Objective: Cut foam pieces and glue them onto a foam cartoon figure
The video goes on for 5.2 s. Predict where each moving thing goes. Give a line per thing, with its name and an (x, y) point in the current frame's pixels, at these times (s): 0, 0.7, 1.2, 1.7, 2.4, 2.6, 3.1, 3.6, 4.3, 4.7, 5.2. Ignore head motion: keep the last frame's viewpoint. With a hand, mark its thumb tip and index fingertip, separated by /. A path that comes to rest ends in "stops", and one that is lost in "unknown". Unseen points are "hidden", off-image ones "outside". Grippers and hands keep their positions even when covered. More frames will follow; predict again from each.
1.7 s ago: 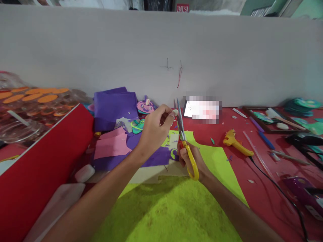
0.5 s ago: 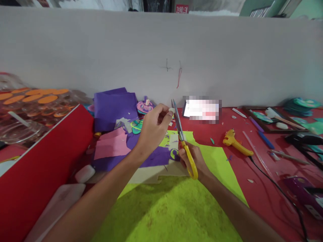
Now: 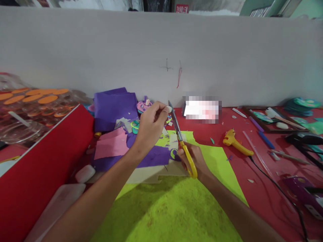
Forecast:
small cream foam piece: (169, 109) (173, 112) (175, 112) (177, 114) (175, 113) (174, 112) (172, 112) (170, 111) (173, 114) stops
left hand: (169, 109)/(168, 117) (173, 112)/(172, 119) (176, 112)/(173, 120) (178, 114)/(176, 123) (174, 114)/(173, 121) (173, 113)/(172, 120) (171, 112)/(171, 119) (171, 110)/(168, 116) (170, 115)/(170, 119) stops

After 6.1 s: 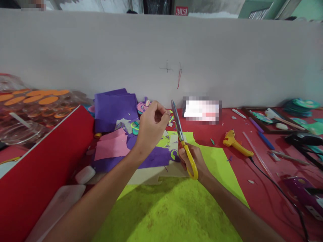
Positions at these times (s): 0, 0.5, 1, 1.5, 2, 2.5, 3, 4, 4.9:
small cream foam piece: (169, 113) (172, 112) (173, 112) (174, 112) (177, 115) (177, 115) (175, 113) (173, 115) (175, 113)
left hand: (168, 113)/(165, 116) (173, 113)/(170, 115) (172, 112)/(170, 119) (173, 113)/(172, 118) (176, 118)/(176, 123) (175, 119)/(175, 124) (173, 115)/(173, 121) (171, 114)/(170, 116) (176, 112)/(174, 113)

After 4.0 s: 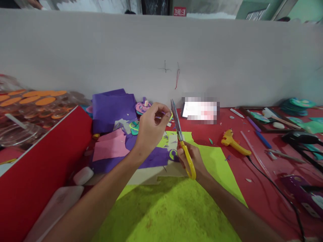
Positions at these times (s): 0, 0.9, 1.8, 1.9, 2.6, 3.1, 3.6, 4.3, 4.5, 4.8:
left hand: (169, 114)/(168, 116) (174, 112)/(172, 113) (175, 115)/(174, 116) (174, 114)/(173, 116) (173, 114)/(172, 115) (172, 113)/(171, 114) (173, 112)/(175, 111) (171, 113)/(169, 115) stops

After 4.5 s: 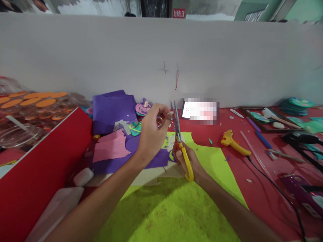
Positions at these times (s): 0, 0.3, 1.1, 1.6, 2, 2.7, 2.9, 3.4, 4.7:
left hand: (171, 114)/(169, 117) (172, 114)/(169, 117) (172, 114)/(171, 117) (174, 115)/(171, 119) (174, 119)/(172, 126) (174, 118)/(169, 129) (174, 118)/(170, 128) (173, 118)/(168, 129) (164, 120)/(161, 127)

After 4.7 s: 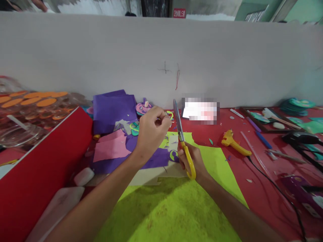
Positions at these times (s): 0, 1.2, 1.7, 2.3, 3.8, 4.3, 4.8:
left hand: (164, 120)/(162, 127) (172, 114)/(171, 116) (171, 113)/(169, 119) (175, 116)/(173, 123) (172, 116)/(170, 121) (170, 114)/(169, 119) (169, 113)/(168, 118)
right hand: (176, 148)/(180, 156) (177, 148)/(180, 155) (179, 152)/(174, 155) (179, 152)/(174, 154) (179, 152)/(177, 156) stops

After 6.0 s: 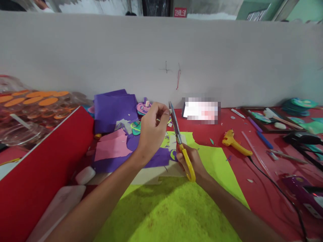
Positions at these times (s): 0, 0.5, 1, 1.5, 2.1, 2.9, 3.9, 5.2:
small cream foam piece: (170, 112) (168, 111) (176, 113) (178, 115) (175, 115) stops
left hand: (168, 112)/(168, 116) (168, 110)/(167, 111) (176, 113)/(174, 120) (178, 117)/(176, 123) (173, 115)/(173, 119) stops
right hand: (174, 151)/(179, 157) (175, 150)/(177, 155) (182, 151)/(177, 153) (181, 149)/(177, 152) stops

